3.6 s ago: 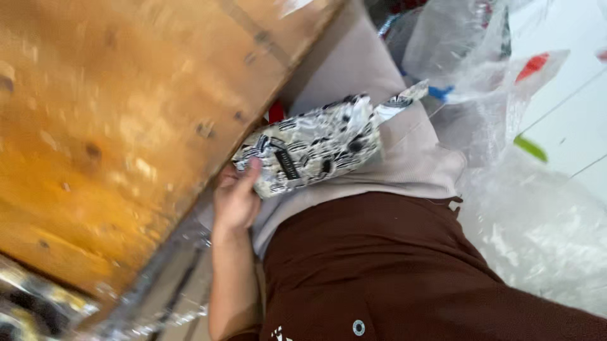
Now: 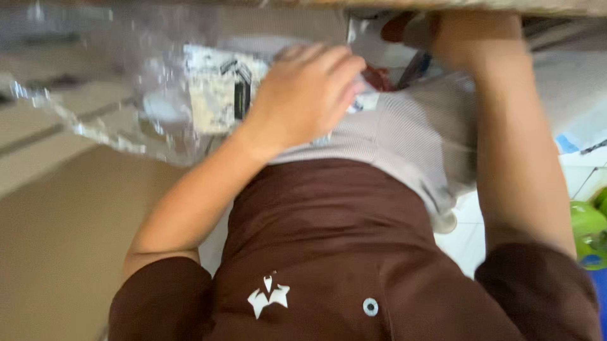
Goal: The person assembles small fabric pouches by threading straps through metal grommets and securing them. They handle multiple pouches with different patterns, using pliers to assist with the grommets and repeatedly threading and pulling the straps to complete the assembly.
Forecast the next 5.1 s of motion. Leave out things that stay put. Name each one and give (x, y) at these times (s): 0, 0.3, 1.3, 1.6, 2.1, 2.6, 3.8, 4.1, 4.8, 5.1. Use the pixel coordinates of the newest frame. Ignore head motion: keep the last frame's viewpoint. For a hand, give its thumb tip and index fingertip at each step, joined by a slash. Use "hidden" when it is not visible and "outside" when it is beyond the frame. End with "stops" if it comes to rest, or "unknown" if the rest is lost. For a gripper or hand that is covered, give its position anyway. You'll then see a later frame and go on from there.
black-and-white patterned fabric pouch: (256, 93) (303, 106) (326, 110) (310, 95) (535, 126) hidden hidden hidden hidden hidden
long thin patterned fabric strap: hidden (410, 187) (585, 158) (580, 158) outside outside hidden hidden hidden hidden
left hand: (353, 90)/(354, 65) (418, 150)/(425, 134) (433, 125)/(431, 122) (406, 126)/(402, 71) unknown
right hand: (444, 38)/(443, 30) (448, 239)/(439, 228) (581, 125)/outside (456, 106)/(451, 105) outside unknown

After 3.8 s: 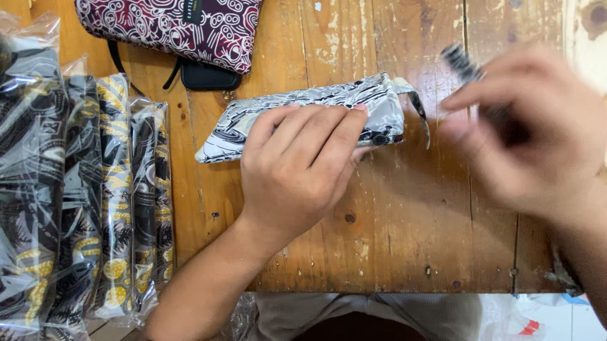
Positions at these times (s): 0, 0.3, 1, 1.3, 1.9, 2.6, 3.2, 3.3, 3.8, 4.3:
black-and-white patterned fabric pouch: (308, 116) (313, 133) (315, 174) (318, 185) (317, 181) (318, 180) (321, 190) (324, 190) (325, 172) (332, 178)
long thin patterned fabric strap: (561, 270) (560, 273) (553, 272) (539, 273) (526, 255) (527, 232) (517, 266) (517, 269) (522, 268) (507, 241)
left hand: (371, 140)/(361, 108) (386, 152)/(368, 122) (385, 172)/(366, 139) (393, 189)/(373, 156) (393, 187)/(375, 148) (387, 181)/(370, 145) (391, 197)/(373, 161) (390, 198)/(370, 150) (379, 168)/(366, 161) (287, 92)/(294, 77)
right hand: (448, 118)/(459, 99) (420, 154)/(403, 142) (418, 193)/(412, 172) (435, 198)/(428, 181) (453, 165)/(440, 151) (478, 83)/(475, 76) (440, 164)/(431, 151) (443, 179)/(434, 166) (411, 167)/(403, 158) (420, 136)/(415, 128)

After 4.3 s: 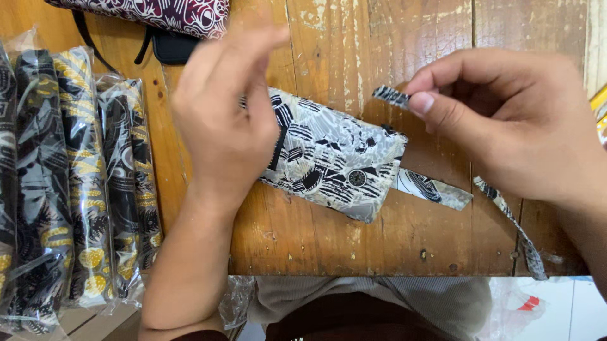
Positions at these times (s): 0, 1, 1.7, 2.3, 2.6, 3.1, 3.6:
black-and-white patterned fabric pouch: (318, 153) (301, 154) (300, 148) (303, 131) (307, 131) (295, 147) (296, 157)
long thin patterned fabric strap: (512, 220) (535, 259) (408, 177) (395, 169) (400, 160) (391, 161) (384, 171)
left hand: (262, 54)/(269, 35) (393, 177)/(371, 120) (366, 170)/(385, 157) (362, 164)/(371, 151) (376, 167)/(378, 150) (387, 166)/(373, 111) (361, 166)/(379, 146)
right hand: (419, 103)/(413, 95) (418, 151)/(416, 144) (417, 176)/(414, 158) (428, 183)/(419, 168) (426, 165)/(416, 152) (401, 170)/(416, 156) (412, 178)/(421, 159)

